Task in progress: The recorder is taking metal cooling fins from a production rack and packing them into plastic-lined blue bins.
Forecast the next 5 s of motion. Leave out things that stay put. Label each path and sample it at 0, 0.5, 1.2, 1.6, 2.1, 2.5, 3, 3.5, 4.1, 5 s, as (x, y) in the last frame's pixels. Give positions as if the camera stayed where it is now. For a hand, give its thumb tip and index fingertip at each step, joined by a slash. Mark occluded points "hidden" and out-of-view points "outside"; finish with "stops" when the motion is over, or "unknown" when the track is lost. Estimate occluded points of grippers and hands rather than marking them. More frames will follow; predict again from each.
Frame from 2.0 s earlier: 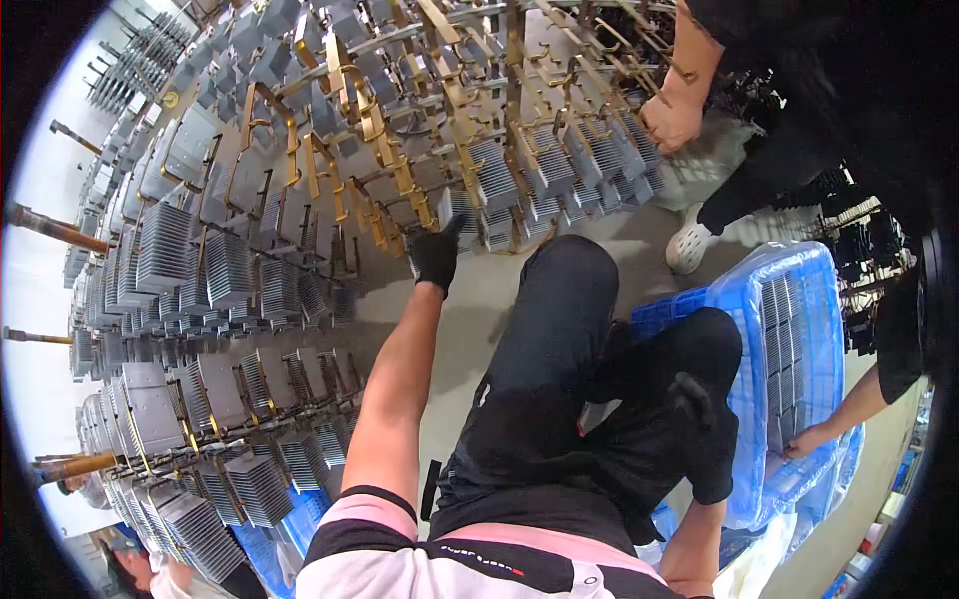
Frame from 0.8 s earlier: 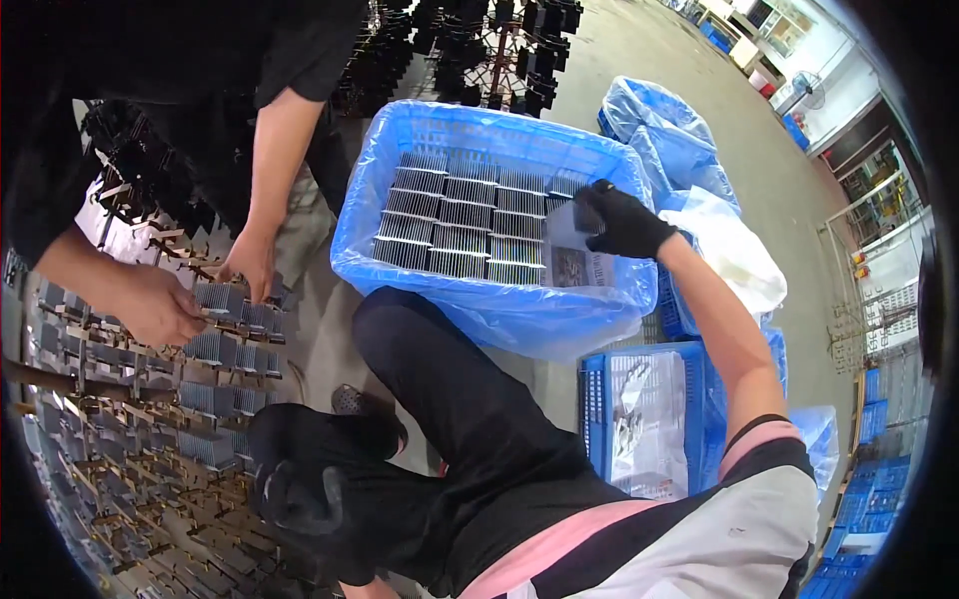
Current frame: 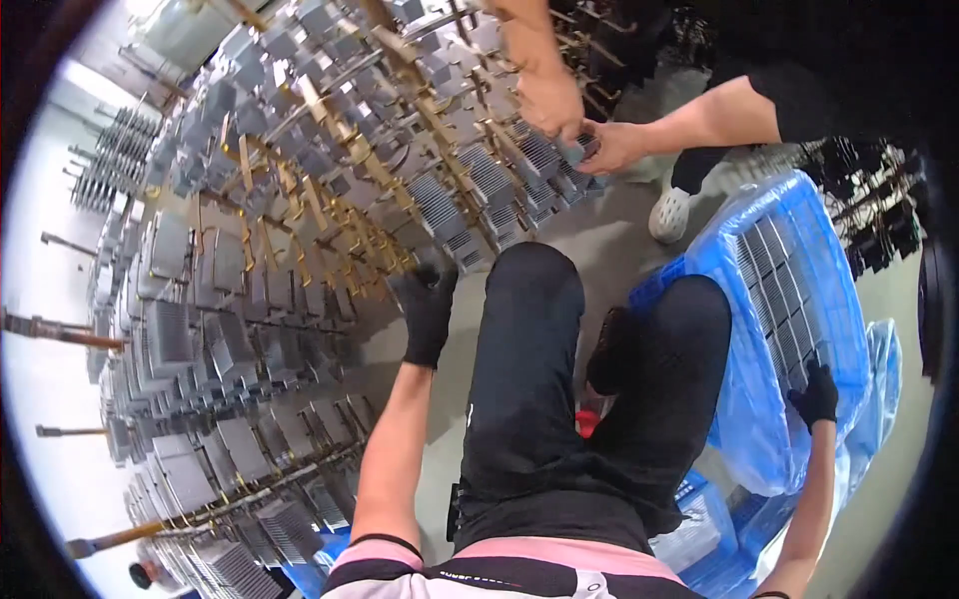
finned aluminum heat sink: (436, 205) (431, 198) (448, 221) (454, 292) (726, 407) (822, 429) (769, 406) (782, 430) stops
newspaper sheet: (694, 532) (694, 532) (694, 532) (694, 532) (694, 532) (694, 532) (694, 532) (694, 532) (647, 554) outside
left hand: (447, 268)/(437, 276) (451, 205)/(440, 213) (457, 260)/(446, 208) (456, 323)/(443, 291) (659, 443)/(664, 410) (563, 341)/(558, 320) (613, 320)/(613, 278) (656, 285)/(656, 262) (604, 225)/(596, 206) (757, 328)/(769, 307)
right hand: (800, 391)/(811, 367) (765, 352)/(772, 330) (658, 386)/(673, 351) (633, 443)/(654, 366) (710, 453)/(758, 387) (804, 463)/(847, 423) (760, 428)/(773, 393) (832, 510)/(829, 503) (641, 497)/(642, 503) outside

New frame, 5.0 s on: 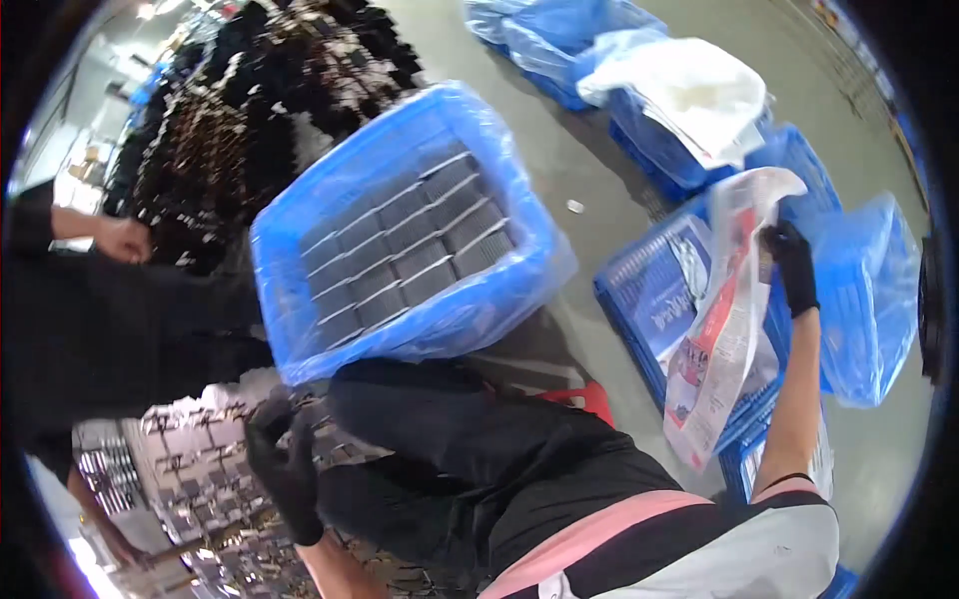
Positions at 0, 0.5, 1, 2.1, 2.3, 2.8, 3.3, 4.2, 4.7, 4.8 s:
newspaper sheet: (727, 314) (330, 275) (251, 201) (369, 241) (356, 250) (382, 265) (380, 267) (376, 256) (370, 268) (386, 256)
left hand: (301, 421)/(284, 408) (315, 270)/(310, 214) (161, 256)/(149, 224) (370, 277)/(351, 239) (374, 284)/(354, 247) (374, 284)/(355, 246) (322, 250)/(306, 233) (356, 349)/(348, 291) (357, 335)/(349, 302) (349, 329)/(349, 299)
right hand: (768, 238)/(762, 237) (397, 276)/(344, 235) (518, 83)/(470, 54) (508, 259)/(498, 248) (484, 268)/(449, 251) (418, 211)/(411, 180) (395, 213)/(390, 171) (522, 278)/(454, 258) (494, 274)/(440, 261) (524, 266)/(470, 252)

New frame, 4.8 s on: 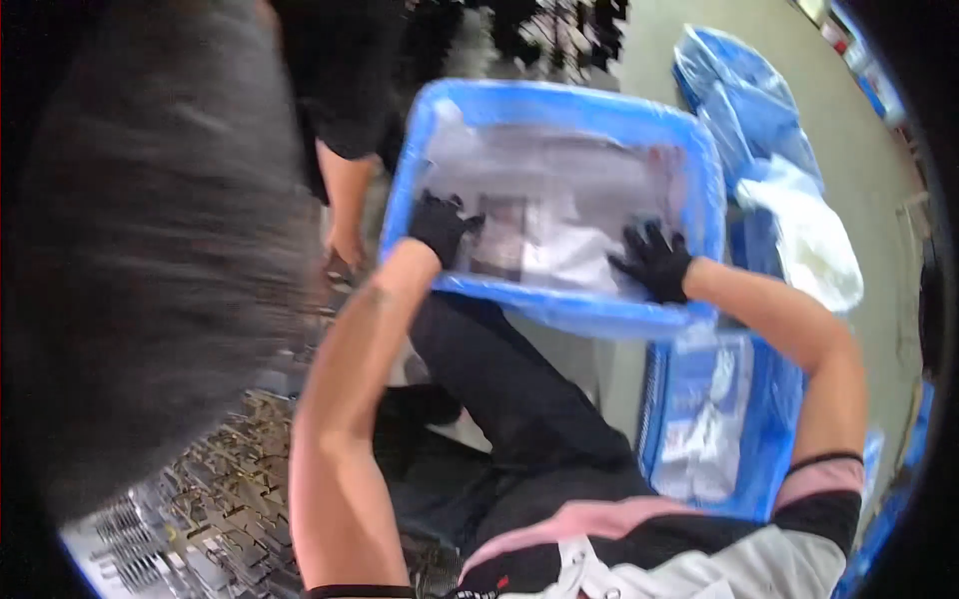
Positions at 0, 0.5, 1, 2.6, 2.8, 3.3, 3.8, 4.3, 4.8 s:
newspaper sheet: (554, 210) (533, 218) stops
finned aluminum heat sink: hidden hidden (347, 458) (378, 472) (416, 405) (470, 168) (483, 160) (473, 148) (473, 148)
finned aluminum heat sink: hidden hidden (339, 431) hidden hidden hidden hidden (321, 395) (318, 401)
left hand: (459, 244)/(478, 216) (328, 451)/(318, 446) (365, 459)/(367, 474) (421, 490)/(405, 467) (472, 462)/(439, 440) (376, 465)/(346, 453) (338, 475)/(327, 470) (334, 392)/(339, 399) (325, 401)/(330, 404)
right hand: (653, 301)/(618, 258) (589, 247)/(563, 216) (385, 409)/(360, 399) (388, 522)/(352, 458) (445, 455)/(413, 377) (502, 194)/(473, 148) (501, 145)/(484, 121) (464, 228)/(442, 203) (429, 349)/(401, 326)

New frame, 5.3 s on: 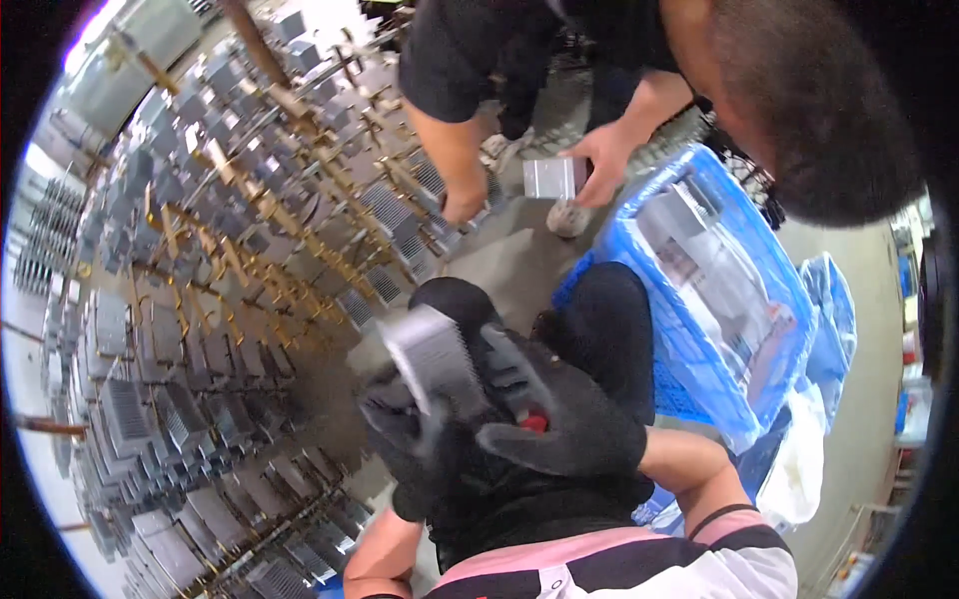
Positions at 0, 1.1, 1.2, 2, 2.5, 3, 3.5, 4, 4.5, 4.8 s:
finned aluminum heat sink: (429, 361) (677, 229) (674, 226) (664, 233) stops
finned aluminum heat sink: (390, 210) (390, 210) (390, 210) (390, 210) (390, 210) (386, 209) (381, 210) (407, 212) (400, 241) (546, 309)
left hand: (429, 404)/(408, 387) (372, 331)/(361, 318) (370, 332)/(360, 319) (378, 340)/(367, 333) (388, 326)/(381, 325) (404, 217)/(383, 229) (401, 217)/(382, 228) (390, 231)/(371, 225) (385, 270)/(387, 246) (536, 369)/(509, 344)
right hand: (492, 434)/(495, 344) (668, 257)/(675, 210) (668, 255)/(676, 209) (671, 269)/(682, 247) (673, 265)/(687, 231) (695, 287)/(702, 255) (709, 295)/(722, 275) (627, 352)/(628, 316) (578, 366)/(588, 308) (553, 390)/(580, 299)

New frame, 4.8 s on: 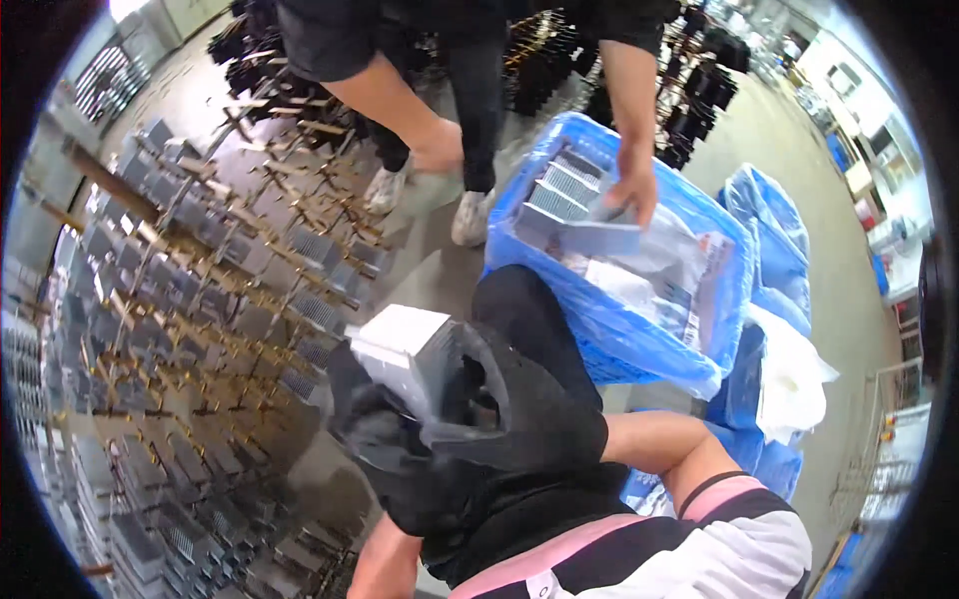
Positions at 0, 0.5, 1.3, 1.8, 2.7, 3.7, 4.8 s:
finned aluminum heat sink: (408, 356) (663, 294) (708, 199) (663, 174) (645, 192) stops
finned aluminum heat sink: hidden hidden hidden hidden hidden (318, 366) (485, 389)
left hand: (436, 407)/(403, 391) (414, 398)/(381, 377) (592, 262)/(607, 259) (577, 266)/(573, 265) (384, 354)/(379, 348) (338, 378)/(319, 380) (512, 461)/(494, 425)
right hand: (444, 429)/(450, 330) (668, 351)/(670, 267) (679, 226)/(680, 190) (633, 206)/(633, 170) (658, 195)/(657, 166) (544, 284)/(533, 264) (509, 441)/(514, 346)

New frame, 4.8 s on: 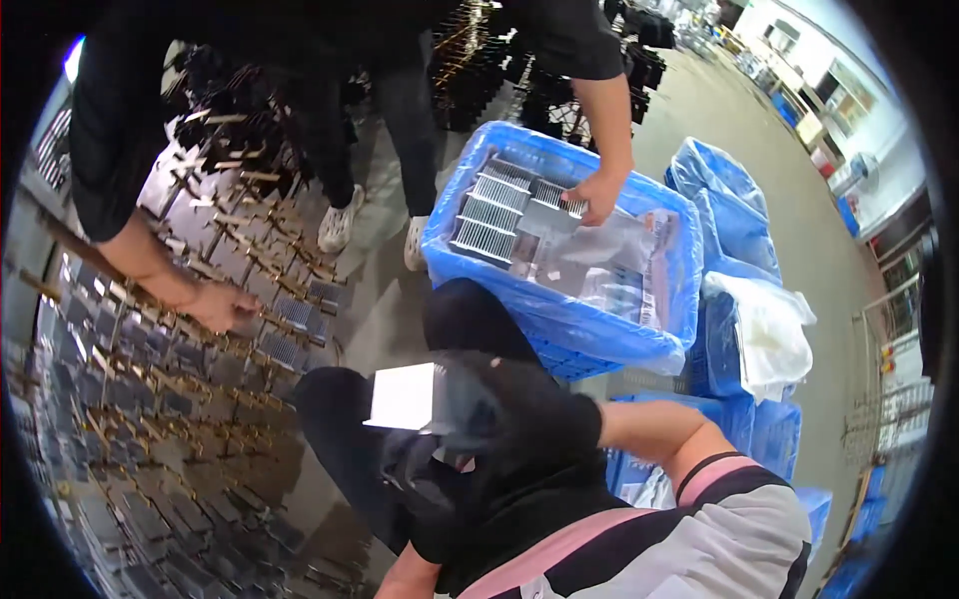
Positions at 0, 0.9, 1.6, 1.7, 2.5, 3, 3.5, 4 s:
finned aluminum heat sink: (420, 398) (524, 228) (535, 216) stops
finned aluminum heat sink: hidden hidden (288, 395) (296, 388) (318, 426) (366, 469) (558, 242) (526, 253)
left hand: (478, 468)/(454, 436) (281, 445)/(270, 440) (302, 399)/(293, 412) (309, 386)/(298, 397) (334, 440)/(323, 443) (434, 493)/(375, 473) (415, 470)/(369, 437) (305, 471)/(279, 461)
right hand: (454, 445)/(438, 354) (535, 236)/(527, 204) (544, 255)/(534, 231) (545, 260)/(535, 238) (490, 322)/(471, 296) (404, 505)/(364, 417) (577, 255)/(563, 210) (540, 257)/(528, 232)

